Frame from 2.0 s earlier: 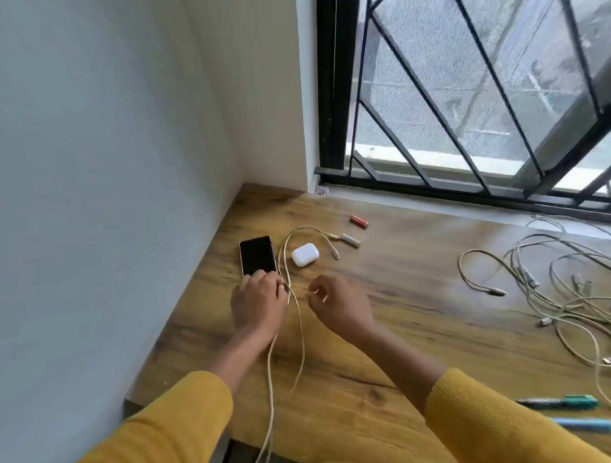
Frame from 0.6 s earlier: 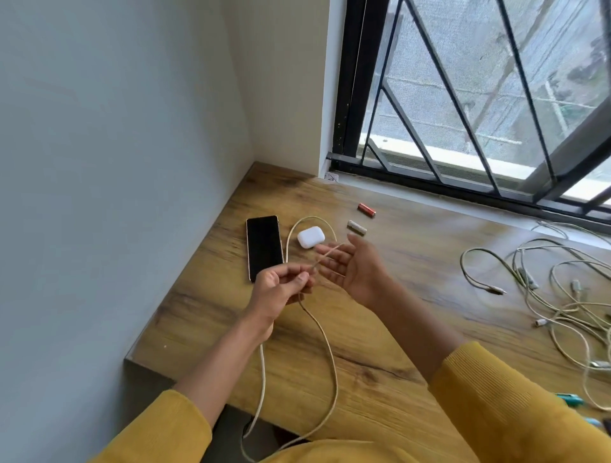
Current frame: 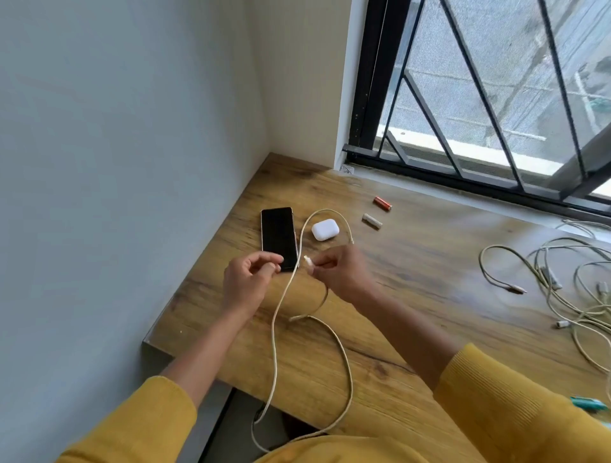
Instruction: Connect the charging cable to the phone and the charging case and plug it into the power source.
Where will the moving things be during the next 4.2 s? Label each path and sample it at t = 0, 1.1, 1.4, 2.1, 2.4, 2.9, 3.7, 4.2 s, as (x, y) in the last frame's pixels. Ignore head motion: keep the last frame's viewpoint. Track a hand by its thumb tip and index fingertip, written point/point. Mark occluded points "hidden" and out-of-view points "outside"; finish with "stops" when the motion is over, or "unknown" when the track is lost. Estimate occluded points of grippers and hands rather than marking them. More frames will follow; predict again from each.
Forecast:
black smartphone: (279, 238) (278, 238) (278, 239) (258, 234) (269, 243) (273, 246) (277, 245) (270, 244)
off-white charging cable: (329, 329) (286, 331) (288, 328) (319, 335) (318, 327) stops
left hand: (270, 264)/(280, 258) (255, 264)/(285, 236) (263, 266)/(303, 251) (263, 271)/(280, 237) (283, 271)/(276, 227) (288, 273)/(281, 231) (291, 274)/(291, 229) (282, 274)/(289, 234)
right hand: (308, 269)/(309, 271) (286, 283)/(288, 272) (285, 283)/(285, 278) (285, 270)/(288, 282) (291, 247)/(289, 254) (297, 241)/(297, 253) (303, 242)/(308, 253) (300, 247)/(301, 257)

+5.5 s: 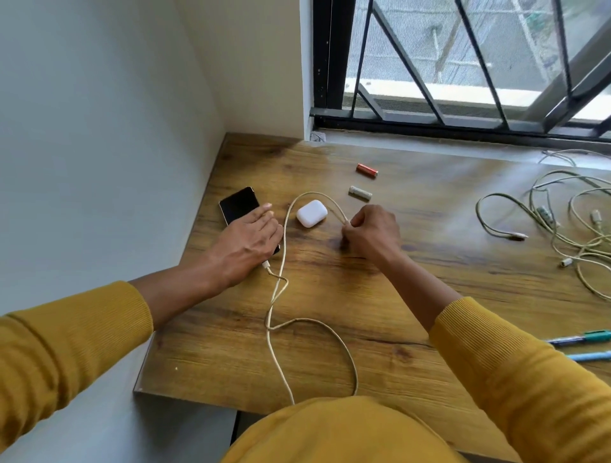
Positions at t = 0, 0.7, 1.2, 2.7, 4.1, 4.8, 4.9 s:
white earbud charging case: (311, 214) (311, 214) (314, 214) (304, 225) (308, 228) (300, 222) (301, 222)
white charging cable: (273, 301) (274, 306) (278, 289) (276, 293) (282, 294) (306, 297) (307, 297)
left hand: (258, 237)/(284, 219) (241, 244)/(273, 210) (310, 216)/(313, 190) (301, 246)/(325, 202) (299, 246)/(326, 203) (293, 236)/(314, 208) (294, 236)/(317, 209)
right hand: (348, 228)/(351, 230) (367, 186)/(387, 189) (376, 204)/(376, 206) (327, 240)/(329, 236) (325, 237)/(327, 237) (336, 239)/(336, 221) (338, 238)/(338, 222)

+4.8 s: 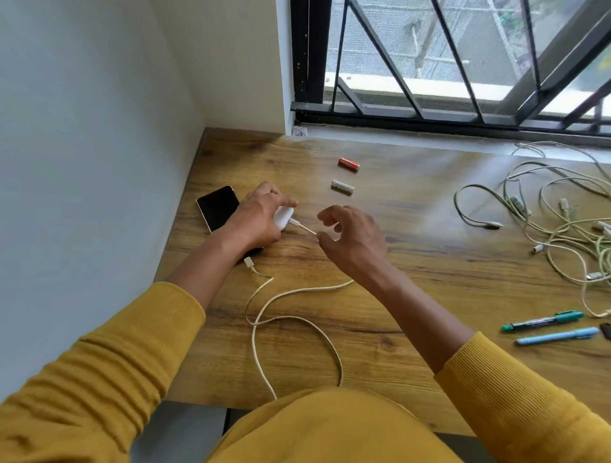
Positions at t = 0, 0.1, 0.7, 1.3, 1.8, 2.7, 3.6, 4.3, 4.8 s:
white charging cable: (291, 291) (293, 291) (294, 288) (296, 303) stops
left hand: (276, 231)/(297, 202) (278, 231)/(300, 204) (285, 226)/(294, 194) (287, 322)/(289, 293) outside outside (205, 392)/(202, 389) (203, 388)/(196, 393) (203, 387)/(181, 381)
right hand: (319, 232)/(319, 215) (322, 232)/(321, 215) (316, 233)/(314, 220) (313, 299)/(311, 287) outside outside (216, 379)/(213, 359) (199, 370)/(197, 350) (194, 370)/(197, 342)

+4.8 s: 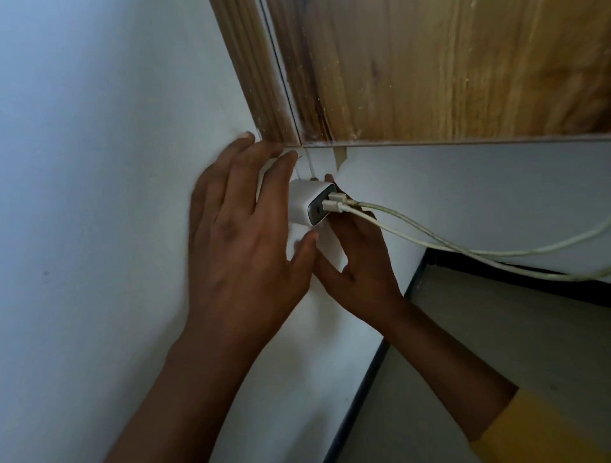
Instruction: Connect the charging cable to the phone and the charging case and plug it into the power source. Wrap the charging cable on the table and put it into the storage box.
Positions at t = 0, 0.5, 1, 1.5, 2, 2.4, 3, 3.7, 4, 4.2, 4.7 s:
left hand: (313, 229)/(281, 157) (303, 244)/(276, 157) (238, 233)/(279, 139) unknown
right hand: (303, 243)/(325, 195) (300, 240)/(321, 201) (273, 265)/(286, 266) unknown

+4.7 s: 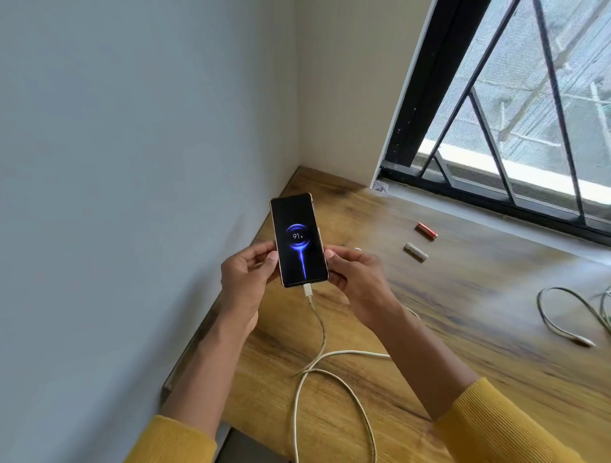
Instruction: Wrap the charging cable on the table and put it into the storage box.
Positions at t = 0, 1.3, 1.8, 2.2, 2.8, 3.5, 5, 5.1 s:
black smartphone: (299, 240) (327, 182) (333, 185) (323, 212) (309, 256) (304, 267) (310, 272) (310, 272)
left hand: (275, 255)/(276, 241) (278, 213)/(281, 185) (289, 213)/(291, 189) (289, 232)/(290, 212) (286, 270)/(288, 255) (279, 277)/(282, 266) (359, 275)/(355, 251) (361, 274)/(359, 245)
right hand: (326, 254)/(317, 251) (370, 224)/(350, 205) (373, 228)/(346, 204) (356, 242)/(338, 224) (336, 272)/(324, 262) (328, 282)/(319, 276) (375, 272)/(370, 251) (377, 274)/(373, 246)

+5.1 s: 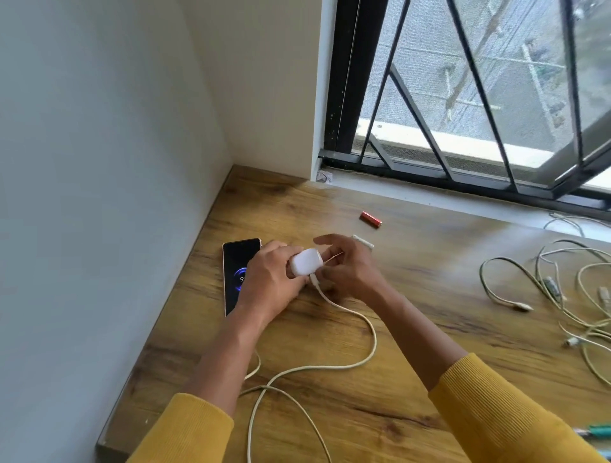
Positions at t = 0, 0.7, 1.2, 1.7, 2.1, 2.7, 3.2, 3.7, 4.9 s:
white earbud charging case: (305, 263) (333, 235) (373, 180) (388, 161) (381, 163) (368, 168) (313, 208) (305, 245) (316, 260)
left hand: (306, 278)/(300, 247) (323, 265)/(321, 198) (355, 223)/(337, 117) (361, 200)/(336, 91) (357, 203)/(334, 98) (337, 212)/(332, 123) (308, 236)/(304, 187) (304, 261)/(299, 233) (381, 298)/(391, 286)
right hand: (323, 275)/(316, 246) (355, 257)/(345, 202) (396, 222)/(383, 139) (410, 202)/(390, 104) (408, 205)/(382, 108) (399, 207)/(375, 119) (325, 229)/(324, 189) (321, 256)/(314, 231) (406, 288)/(404, 276)

